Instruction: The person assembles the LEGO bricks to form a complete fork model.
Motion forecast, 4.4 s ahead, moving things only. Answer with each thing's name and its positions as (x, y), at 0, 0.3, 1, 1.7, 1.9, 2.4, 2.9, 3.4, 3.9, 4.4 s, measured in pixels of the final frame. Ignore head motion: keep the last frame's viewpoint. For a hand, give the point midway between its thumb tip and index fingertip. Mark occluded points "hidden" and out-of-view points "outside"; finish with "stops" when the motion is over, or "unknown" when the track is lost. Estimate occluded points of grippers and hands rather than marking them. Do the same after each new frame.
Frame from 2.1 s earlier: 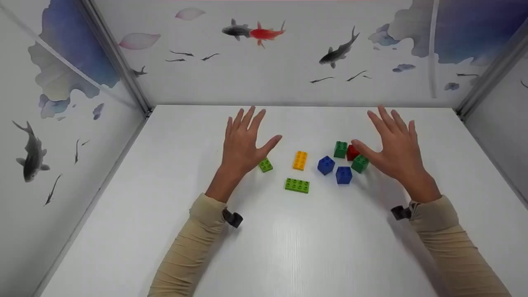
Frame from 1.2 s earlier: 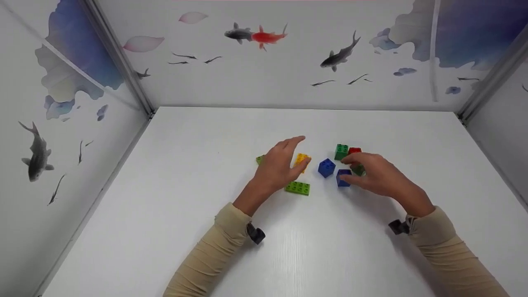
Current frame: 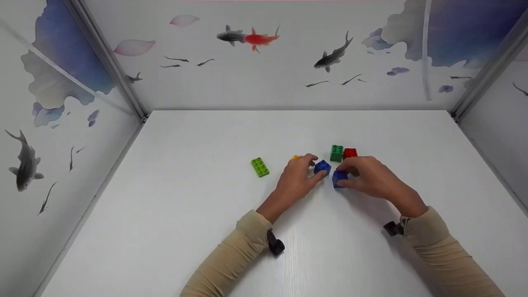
blue square brick: (323, 168) (322, 168) (323, 177) (320, 193) stops
blue square brick: (340, 179) (339, 180) (338, 179) (330, 173) (327, 178) (322, 183) stops
left hand: (325, 167) (326, 167) (328, 177) (324, 191) (321, 190) stops
right hand: (341, 180) (340, 181) (338, 179) (333, 174) (329, 179) (324, 184) stops

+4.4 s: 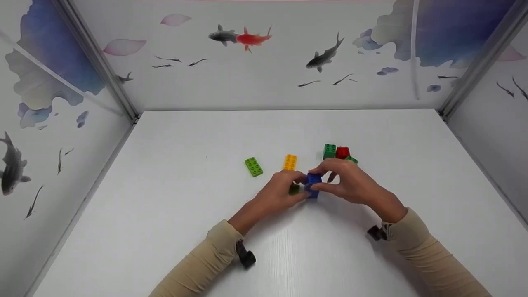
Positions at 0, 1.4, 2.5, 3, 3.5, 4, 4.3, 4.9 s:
blue square brick: (311, 192) (311, 193) (273, 164) stops
blue square brick: (314, 181) (313, 182) (272, 154) stops
lime green flat plate: (253, 167) (253, 167) (253, 167) (253, 167) (253, 170) (261, 182) (277, 190) (288, 193)
lime green flat plate: (293, 189) (293, 189) (293, 189) (293, 189) (290, 188) (304, 188) (313, 190) (312, 192)
left hand: (313, 188) (314, 187) (276, 160) (271, 159) (263, 169) (263, 183) (277, 191) (288, 194)
right hand: (315, 184) (314, 184) (308, 189) (299, 188) (299, 192) (313, 190) (324, 193) (322, 194)

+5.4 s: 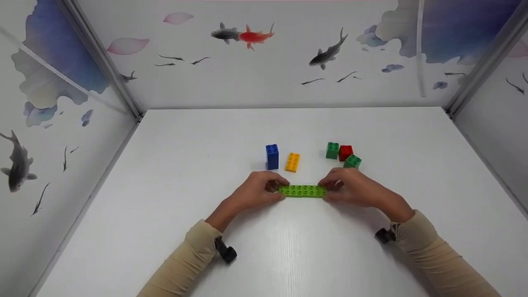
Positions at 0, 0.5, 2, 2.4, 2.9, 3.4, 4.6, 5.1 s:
dark green square brick: (352, 163) (352, 163) (352, 163) (352, 164) (351, 165) (351, 165) (341, 167) (333, 172)
right hand: (325, 193) (325, 193) (349, 162) (352, 163) (353, 162) (353, 163) (343, 166) (337, 172)

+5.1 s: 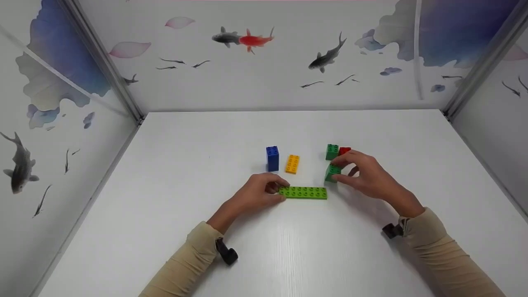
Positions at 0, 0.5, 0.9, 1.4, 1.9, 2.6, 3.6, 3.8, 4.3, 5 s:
dark green square brick: (332, 173) (328, 179) (326, 184) (323, 188) stops
right hand: (336, 174) (332, 179) (329, 184) (326, 187) stops

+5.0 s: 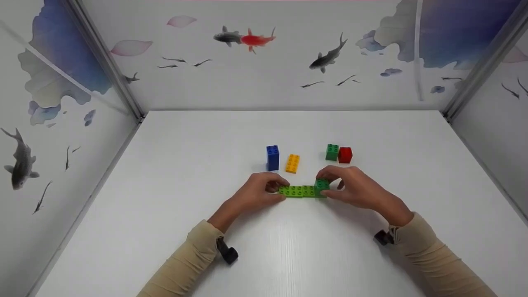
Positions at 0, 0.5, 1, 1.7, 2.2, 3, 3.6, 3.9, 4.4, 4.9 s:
dark green square brick: (332, 152) (332, 152) (332, 152) (332, 152) (332, 153) (331, 160) (326, 165) (325, 163) (313, 165) (308, 173)
right hand: (323, 189) (322, 189) (321, 188) (339, 156) (333, 156) (333, 162) (328, 165) (327, 162) (316, 165) (311, 174)

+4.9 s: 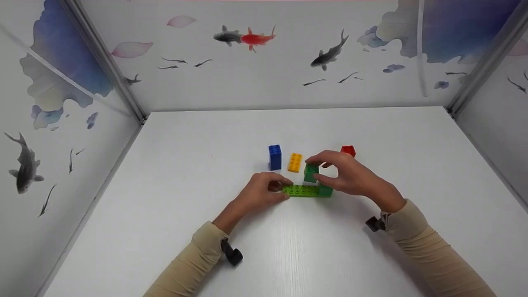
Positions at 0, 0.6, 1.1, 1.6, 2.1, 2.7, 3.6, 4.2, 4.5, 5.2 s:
dark green square brick: (311, 172) (309, 181) stops
right hand: (314, 173) (311, 180) (310, 184) (310, 185) (309, 186) (309, 186) (309, 188) (309, 187) (308, 187) (317, 176)

